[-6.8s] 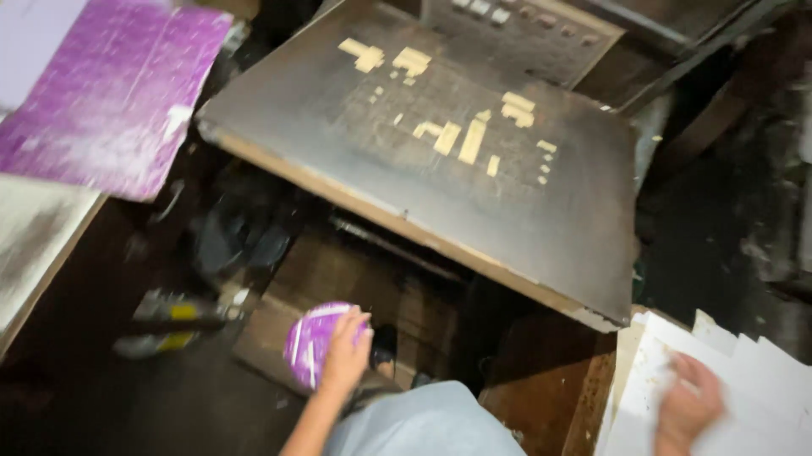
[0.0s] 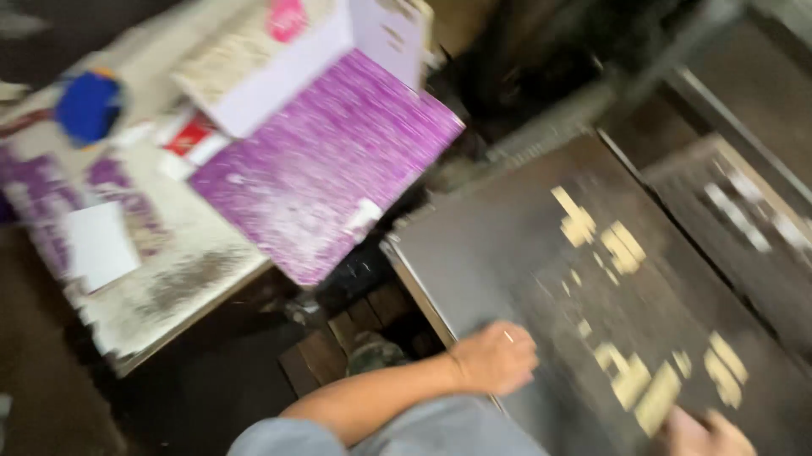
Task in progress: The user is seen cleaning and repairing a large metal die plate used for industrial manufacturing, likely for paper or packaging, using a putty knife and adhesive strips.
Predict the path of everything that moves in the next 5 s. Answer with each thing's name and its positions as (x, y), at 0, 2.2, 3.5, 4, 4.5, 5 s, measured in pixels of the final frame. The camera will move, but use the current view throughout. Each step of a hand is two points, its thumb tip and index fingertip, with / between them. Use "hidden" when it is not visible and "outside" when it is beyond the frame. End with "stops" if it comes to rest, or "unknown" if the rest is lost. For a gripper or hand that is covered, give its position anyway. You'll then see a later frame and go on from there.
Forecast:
putty knife with wooden handle: hidden (651, 416) (668, 419) (648, 409) (639, 409) (647, 421)
left hand: (526, 376)/(521, 360) (525, 325)/(520, 311) (499, 315)/(493, 307) (503, 337)/(500, 306) (498, 332)/(492, 298) (493, 348)/(490, 310)

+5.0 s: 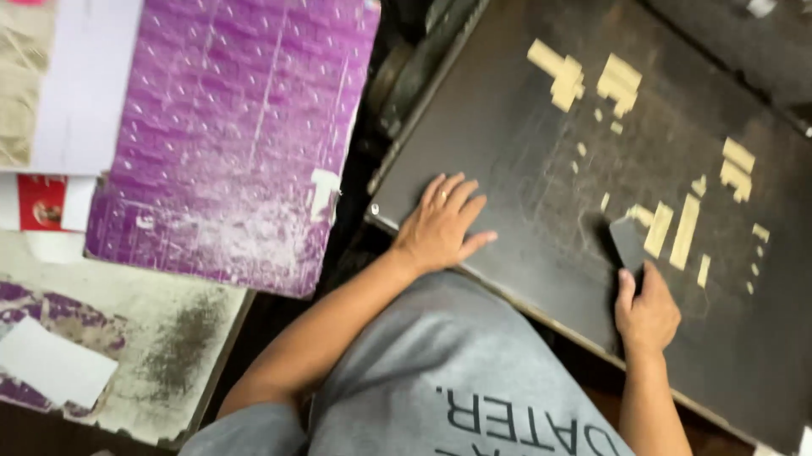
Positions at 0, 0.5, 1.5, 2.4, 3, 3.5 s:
putty knife with wooden handle: (632, 257) (628, 262) (628, 263) (617, 262) (502, 236) (455, 208)
left hand: (492, 242)/(480, 200) (366, 213)/(364, 211) (361, 209)/(357, 210) (360, 214)/(356, 218) (349, 193)/(352, 181) (366, 215)/(369, 203)
right hand: (623, 272)/(643, 260) (622, 276)/(642, 265) (621, 276)/(638, 264) (611, 275)/(628, 263) (516, 253)/(509, 231) (437, 208)/(417, 192)

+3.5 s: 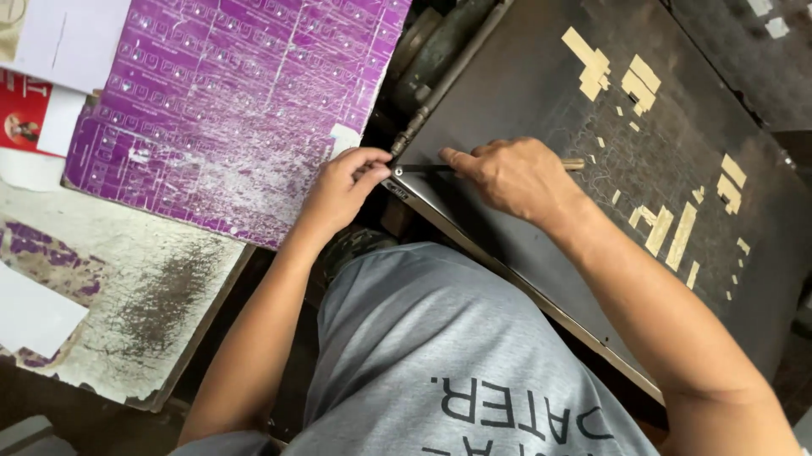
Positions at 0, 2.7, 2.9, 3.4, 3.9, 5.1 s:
putty knife with wooden handle: (488, 166) outside outside outside (665, 367) (684, 216)
left hand: (385, 170)/(387, 157) (512, 240)/(517, 224) (543, 283)/(544, 259) (558, 308)/(566, 283) (548, 306)/(554, 278) (553, 254)/(544, 240)
right hand: (469, 165)/(446, 146) outside outside outside (664, 378)/(668, 363) (670, 201)/(672, 216)

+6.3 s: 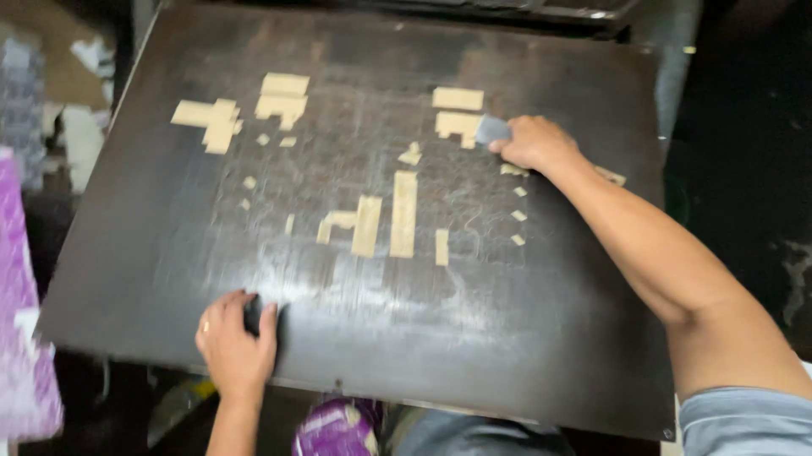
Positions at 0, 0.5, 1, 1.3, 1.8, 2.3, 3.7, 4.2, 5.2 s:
putty knife with wooden handle: (533, 146) (519, 140) (512, 128) (490, 132) (492, 133) (523, 149) (583, 427) (600, 419) outside
small taped metal tab: (468, 142) (468, 142) (468, 142) (473, 146) (477, 147) (498, 116) (544, 381) (565, 369) outside
left hand: (267, 302)/(248, 291) (263, 302)/(249, 293) (262, 308)/(250, 298) (261, 312)/(250, 301) (260, 316)/(247, 305) (262, 314)/(253, 304) (539, 404)/(542, 394) (550, 402)/(554, 377) (501, 346)/(498, 337)
right hand: (485, 149)/(505, 146) (487, 148)/(503, 151) (491, 144)/(504, 142) (467, 142)/(494, 140) (467, 145)/(484, 145) (489, 130)/(494, 140) (557, 402)/(550, 387) (577, 389)/(563, 375) outside

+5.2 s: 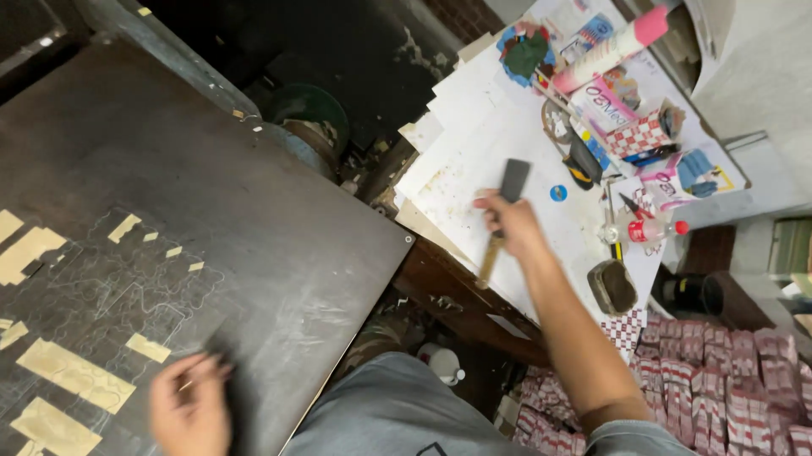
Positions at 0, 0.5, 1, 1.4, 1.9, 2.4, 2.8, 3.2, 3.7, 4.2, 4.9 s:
putty knife with wooden handle: (502, 218) (528, 214) (513, 222) (291, 278) (117, 307) (149, 252) (97, 260) (72, 278) (71, 278) (72, 278) (62, 262)
small taped metal tab: (481, 199) (507, 205) (488, 216) stops
left hand: (206, 367)/(199, 363) (54, 406)/(68, 391) unknown
right hand: (486, 200)/(480, 202) (507, 196)/(508, 203) (504, 206)/(515, 201) (278, 294)/(281, 281) (93, 332)/(96, 310) (155, 285)/(149, 257) (134, 281)/(124, 251) (111, 292)/(103, 265) (115, 296)/(108, 268) (100, 292)/(100, 278) (76, 272)/(72, 258)

